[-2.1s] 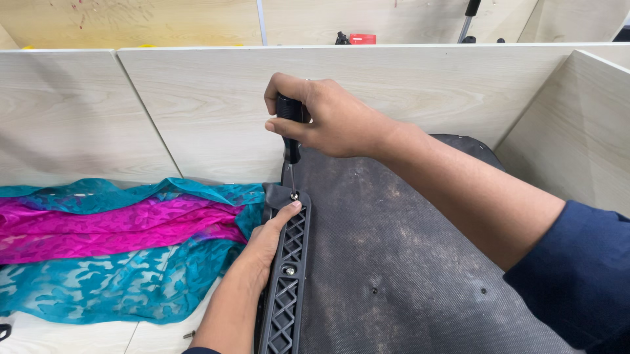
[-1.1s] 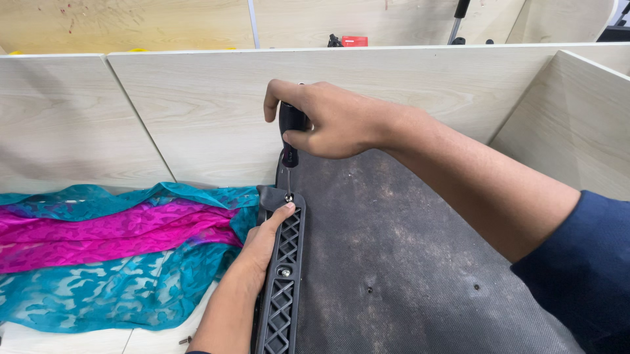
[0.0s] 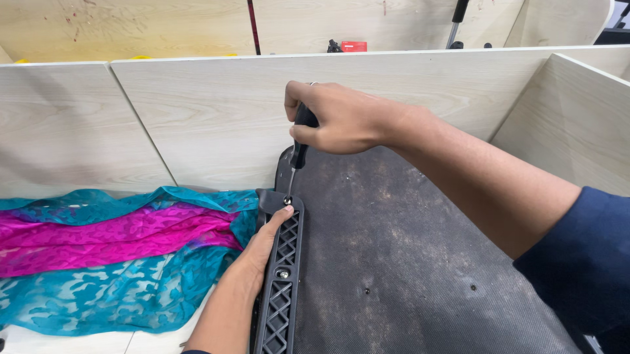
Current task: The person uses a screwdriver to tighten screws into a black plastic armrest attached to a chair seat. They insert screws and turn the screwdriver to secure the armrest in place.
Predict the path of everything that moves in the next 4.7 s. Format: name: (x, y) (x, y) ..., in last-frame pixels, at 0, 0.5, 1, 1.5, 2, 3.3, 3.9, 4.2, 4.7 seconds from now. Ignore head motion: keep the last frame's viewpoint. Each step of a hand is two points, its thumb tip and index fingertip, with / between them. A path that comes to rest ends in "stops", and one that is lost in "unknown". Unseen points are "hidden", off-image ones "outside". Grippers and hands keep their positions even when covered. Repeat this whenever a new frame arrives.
black-handled screwdriver: (299, 150) (301, 153) (296, 151) (297, 152) (293, 151) (293, 151) (285, 154) stops
right hand: (297, 133)/(296, 115) (303, 142)/(300, 128) (289, 134)/(289, 119) (293, 135)/(299, 118) (297, 137)/(287, 107) (290, 136)/(287, 117) (277, 138)/(288, 123) (259, 140)/(270, 124) (272, 134)/(265, 109)

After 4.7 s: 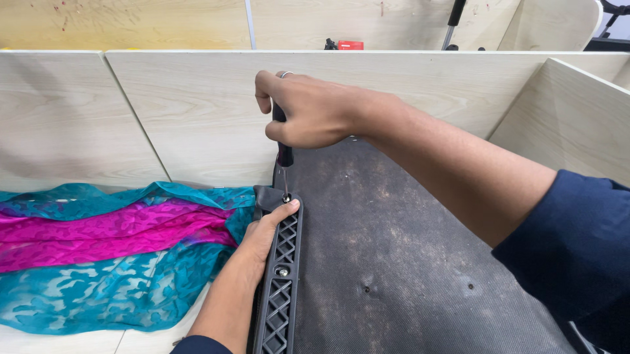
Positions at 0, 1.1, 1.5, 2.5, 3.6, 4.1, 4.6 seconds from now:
right hand: (277, 128)/(270, 103) (275, 127)/(263, 103) (291, 125)/(280, 105) (272, 119)/(273, 106) (270, 123)/(273, 114) (275, 127)/(279, 117) (282, 122)/(283, 110)

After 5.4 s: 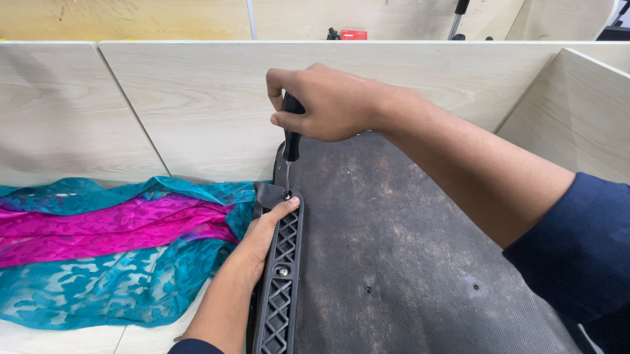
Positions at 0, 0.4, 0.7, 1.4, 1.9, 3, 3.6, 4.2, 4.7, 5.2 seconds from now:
left hand: (296, 200)/(302, 218) (293, 202)/(302, 220) (294, 202)/(303, 223) (293, 200)/(303, 222) (294, 201)/(301, 223) (294, 202)/(301, 222) (293, 202)/(300, 222) (292, 202)/(300, 223) (311, 221)/(268, 213) (311, 219)/(269, 217)
right hand: (279, 120)/(280, 103) (279, 121)/(281, 100) (271, 117)/(274, 106) (279, 120)/(272, 98) (273, 114)/(275, 105) (288, 125)/(281, 108) (288, 123)/(296, 112) (292, 123)/(280, 97) (283, 124)/(270, 104) (269, 114)/(265, 108)

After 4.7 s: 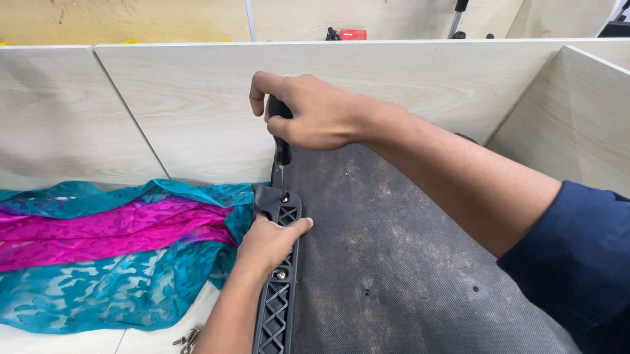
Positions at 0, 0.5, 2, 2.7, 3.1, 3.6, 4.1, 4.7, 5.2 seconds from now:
left hand: (308, 224)/(266, 216) (308, 221)/(266, 219) (292, 208)/(283, 228) (291, 209)/(287, 228) (292, 209)/(284, 232) (291, 207)/(284, 229) (292, 207)/(280, 233) stops
right hand: (278, 127)/(264, 107) (264, 118)/(260, 112) (265, 124)/(269, 114) (284, 123)/(283, 117) (280, 125)/(281, 120) (281, 125)/(281, 117) (289, 126)/(293, 117) (289, 137)/(301, 123) (270, 132)/(290, 121)

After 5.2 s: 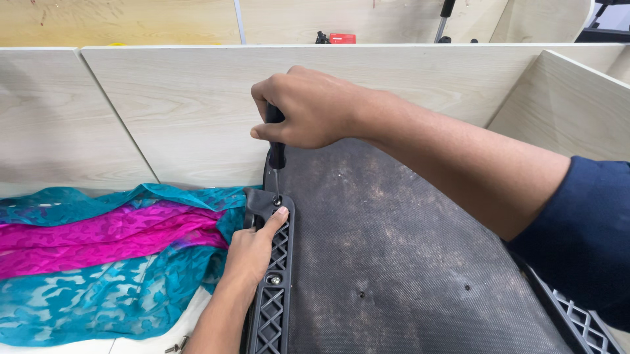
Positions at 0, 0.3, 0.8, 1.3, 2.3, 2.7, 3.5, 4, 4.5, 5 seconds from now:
black-handled screwdriver: (277, 151) (282, 147) (289, 154) (289, 154) (276, 152) (284, 151) (276, 145) (268, 151) (265, 152) (261, 154)
left hand: (283, 210)/(275, 237) (283, 210)/(274, 236) (284, 210)/(275, 236) (282, 209)/(289, 232) (281, 202)/(289, 217) (279, 204)/(285, 216) (277, 206)/(284, 218) (279, 207)/(284, 220) (278, 206)/(284, 218) (280, 207)/(288, 217)
right hand: (262, 134)/(282, 123) (274, 141)/(277, 123) (306, 151)/(293, 145) (297, 151)/(295, 143) (289, 160)/(277, 152) (289, 154)/(297, 137) (258, 126)/(262, 113) (269, 130)/(244, 117) (250, 132)/(226, 119) (241, 133)/(229, 123)

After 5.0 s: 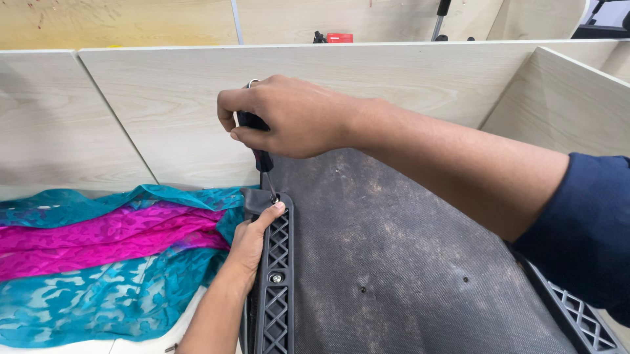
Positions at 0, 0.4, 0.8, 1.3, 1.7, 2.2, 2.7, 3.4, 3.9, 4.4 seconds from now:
black-handled screwdriver: (261, 153) (251, 158) (264, 143) (274, 139) (270, 145) (259, 150) (264, 149) (295, 152) (338, 176) (326, 214)
left hand: (280, 207)/(288, 217) (278, 206)/(286, 217) (278, 206)/(287, 217) (278, 207)/(286, 218) (276, 208)/(285, 216) (276, 209)/(285, 219) (275, 210)/(283, 220) (274, 210)/(284, 226) (248, 246)/(262, 259) (208, 321)/(213, 315)
right hand: (241, 133)/(229, 122) (225, 142)/(222, 126) (248, 125)/(226, 106) (255, 120)/(243, 99) (246, 127)/(254, 107) (239, 140)/(237, 115) (257, 134)/(235, 112) (286, 131)/(299, 116) (348, 137)/(358, 139) (336, 170)/(341, 180)

